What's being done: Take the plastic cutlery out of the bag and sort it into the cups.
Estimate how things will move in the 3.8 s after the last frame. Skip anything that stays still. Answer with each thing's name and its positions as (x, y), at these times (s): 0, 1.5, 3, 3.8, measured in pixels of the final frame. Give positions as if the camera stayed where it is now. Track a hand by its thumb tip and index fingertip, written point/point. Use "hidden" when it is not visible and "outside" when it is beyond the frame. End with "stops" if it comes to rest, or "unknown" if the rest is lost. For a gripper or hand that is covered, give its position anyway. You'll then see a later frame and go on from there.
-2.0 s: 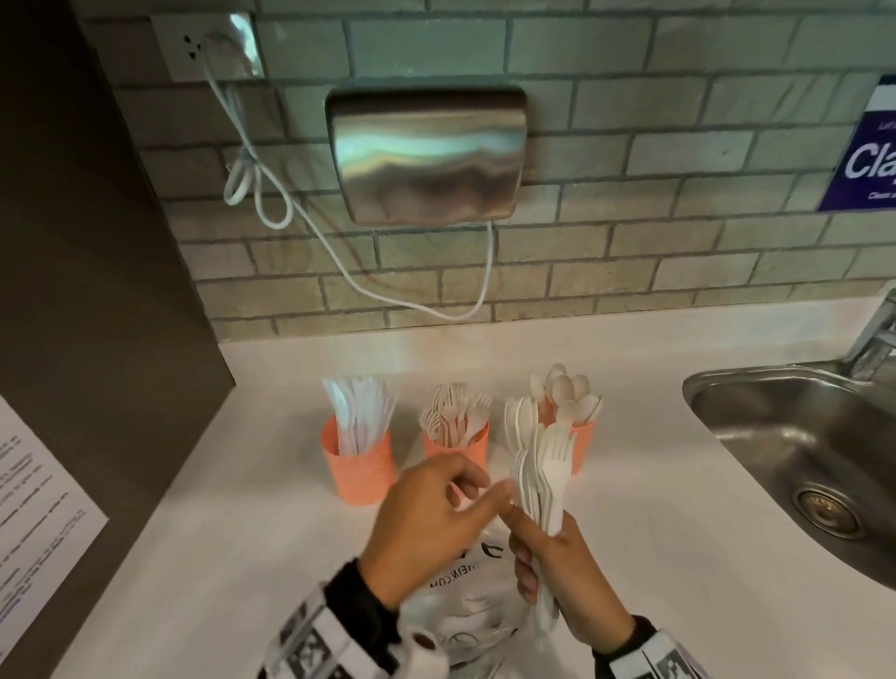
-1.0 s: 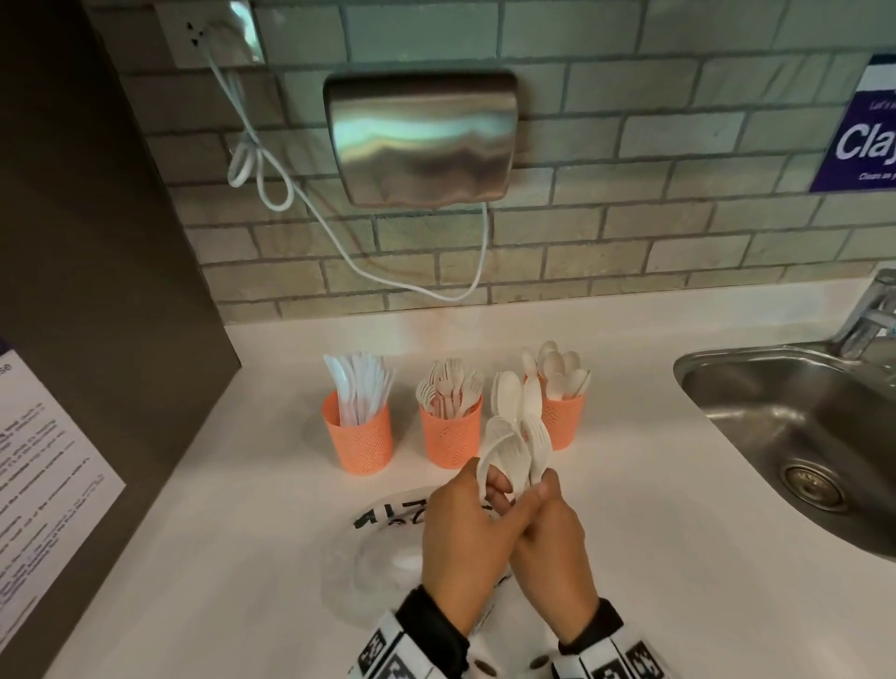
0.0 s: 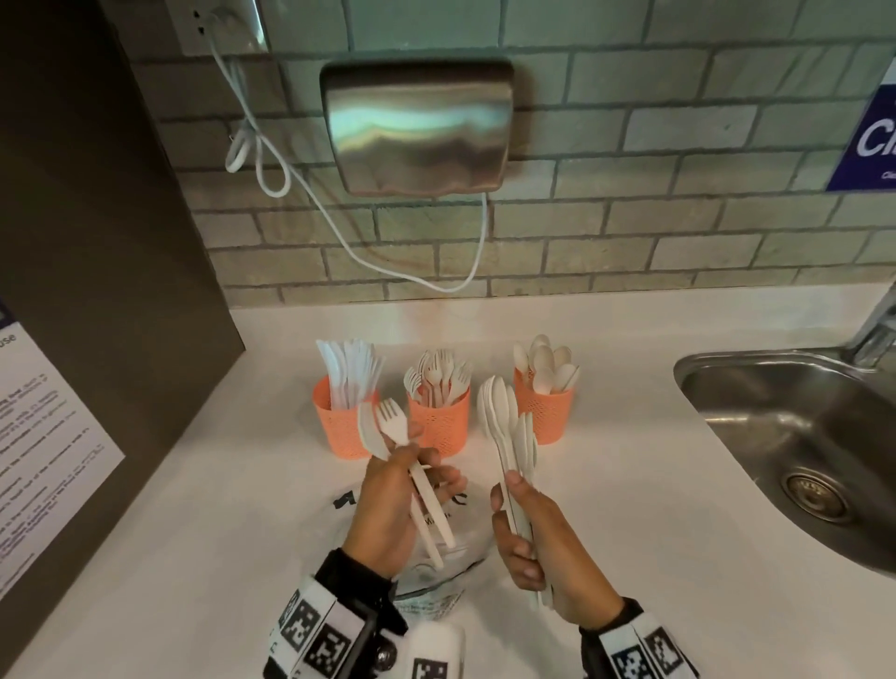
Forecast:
bunch of mixed white plastic cutlery: (514, 473) (429, 482) (499, 436) (500, 459)
small bunch of white plastic forks: (416, 479) (337, 385) (426, 439) (397, 457)
left hand: (418, 442)/(428, 431) (380, 378)/(385, 385) (466, 395)/(478, 418) (420, 407)/(414, 433)
right hand: (509, 468)/(495, 507) (418, 498)/(406, 523) (471, 453)/(465, 470) (475, 485)/(497, 499)

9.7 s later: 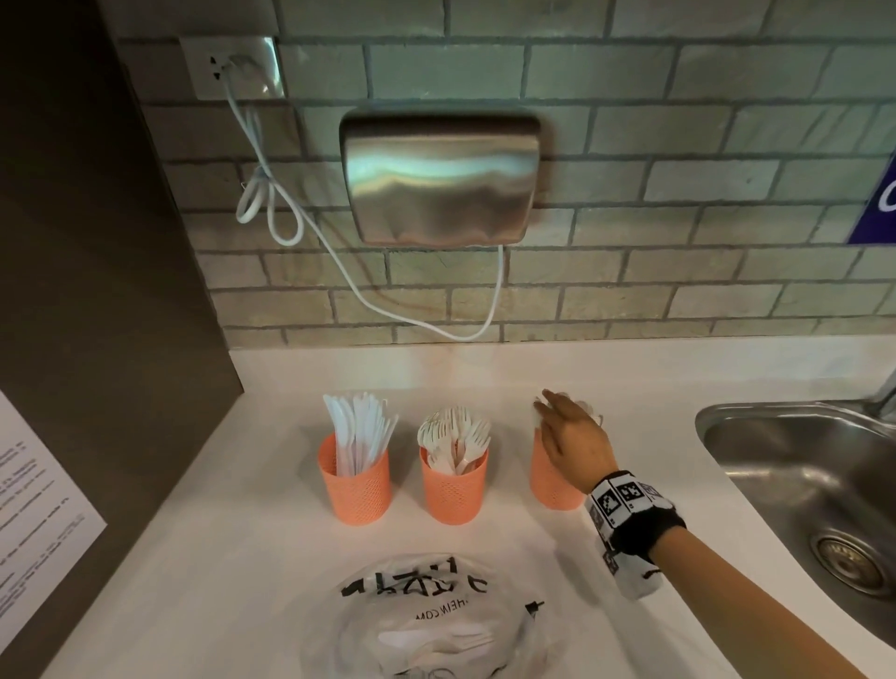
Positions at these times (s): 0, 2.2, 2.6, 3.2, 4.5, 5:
clear plastic bag with black print: (431, 619) hidden hidden hidden outside outside
bunch of mixed white plastic cutlery: (435, 645) hidden hidden hidden (525, 529) (498, 526)

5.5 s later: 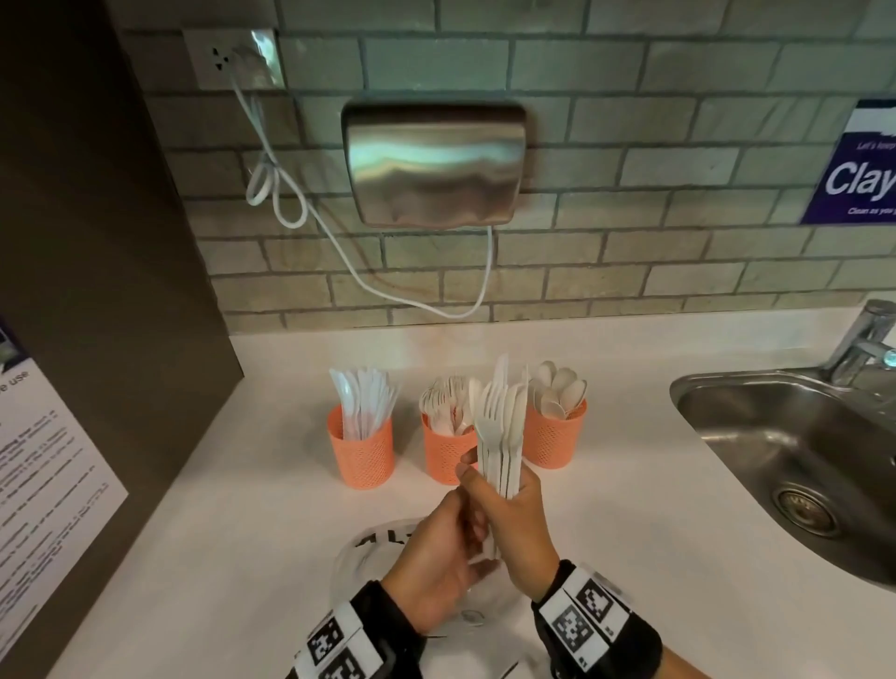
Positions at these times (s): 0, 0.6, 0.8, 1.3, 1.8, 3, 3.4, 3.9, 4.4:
bunch of mixed white plastic cutlery: (500, 448) (486, 487) (485, 489) (491, 495) (494, 520) (476, 519) (476, 529) (483, 531) (481, 535)
few white plastic knives: hidden hidden hidden hidden hidden (425, 432) (346, 400) (425, 451) (420, 448)
left hand: (471, 479)/(495, 507) (463, 434)/(481, 451) (461, 427)/(469, 454) (467, 423)/(463, 465) (458, 432)/(451, 478) (428, 410)/(450, 432) (370, 362)/(395, 379) (465, 465)/(468, 476) (449, 447)/(455, 478)
right hand: (459, 466)/(469, 474) (463, 519)/(468, 517) (465, 525)/(468, 520) (467, 528)/(466, 521) (471, 541)/(465, 537) (463, 546)/(452, 538) (469, 554)/(458, 534) (467, 559)/(463, 540) (468, 567)/(460, 549)

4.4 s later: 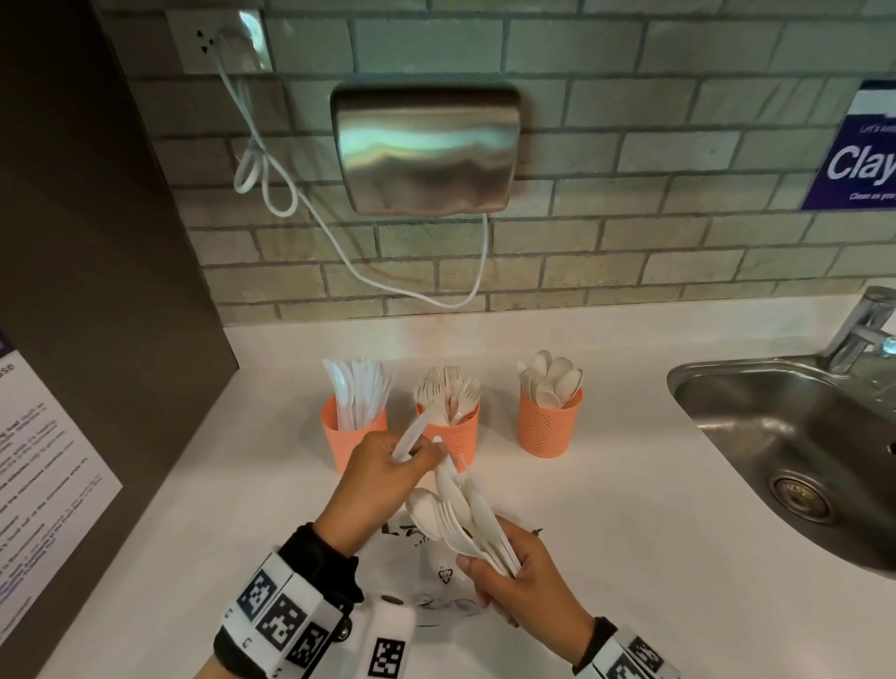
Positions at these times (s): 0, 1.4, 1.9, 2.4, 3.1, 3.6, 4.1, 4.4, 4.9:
bunch of mixed white plastic cutlery: (473, 525) (483, 490) (480, 510) (515, 471) (495, 443) (474, 445) (496, 438) (475, 446) (467, 475)
few white plastic knives: (412, 438) (405, 434) (403, 460) (291, 334) (365, 390) hidden hidden hidden hidden
left hand: (441, 437)/(447, 469) (432, 420)/(432, 422) (409, 415)/(437, 451) (302, 299)/(316, 329) (365, 367)/(373, 367) (372, 373)/(361, 358) (435, 407)/(432, 423) (474, 456)/(464, 471) (383, 406)/(391, 410)
right hand: (461, 557)/(452, 539) (484, 520)/(484, 504) (478, 530)/(493, 529) (495, 498)/(501, 504) (473, 469)/(477, 475) (457, 471)/(462, 481) (477, 464)/(479, 466) (452, 474)/(453, 462) (453, 502)/(480, 508)

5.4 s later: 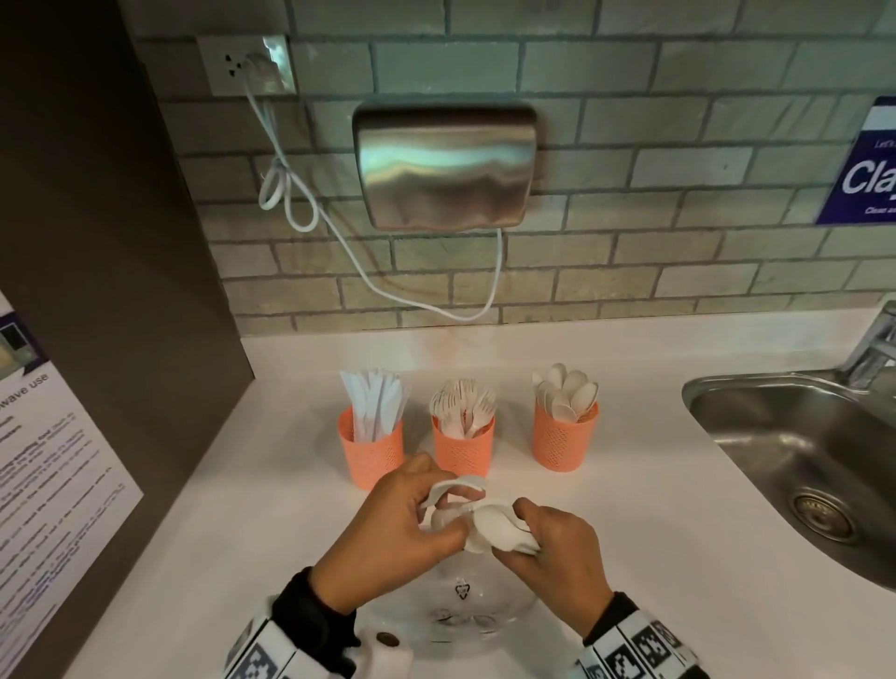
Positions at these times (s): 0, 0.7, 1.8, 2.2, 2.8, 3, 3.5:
bunch of mixed white plastic cutlery: (500, 529) (496, 520) (562, 496) (589, 478) (593, 470) (597, 468) (593, 460)
few white plastic forks: (448, 493) (438, 464) (432, 378) (467, 378) hidden hidden hidden
left hand: (478, 520)/(497, 496) (467, 466)/(476, 480) (445, 349)/(457, 355) (476, 369)/(485, 358) (527, 407)/(510, 373) (536, 410)/(509, 370) (524, 394)/(500, 354)
right hand: (488, 556)/(515, 532) (465, 552)/(492, 562) (531, 488)/(534, 514) (582, 454)/(553, 483) (613, 432)/(550, 454) (610, 429)/(562, 459) (601, 421)/(555, 440)

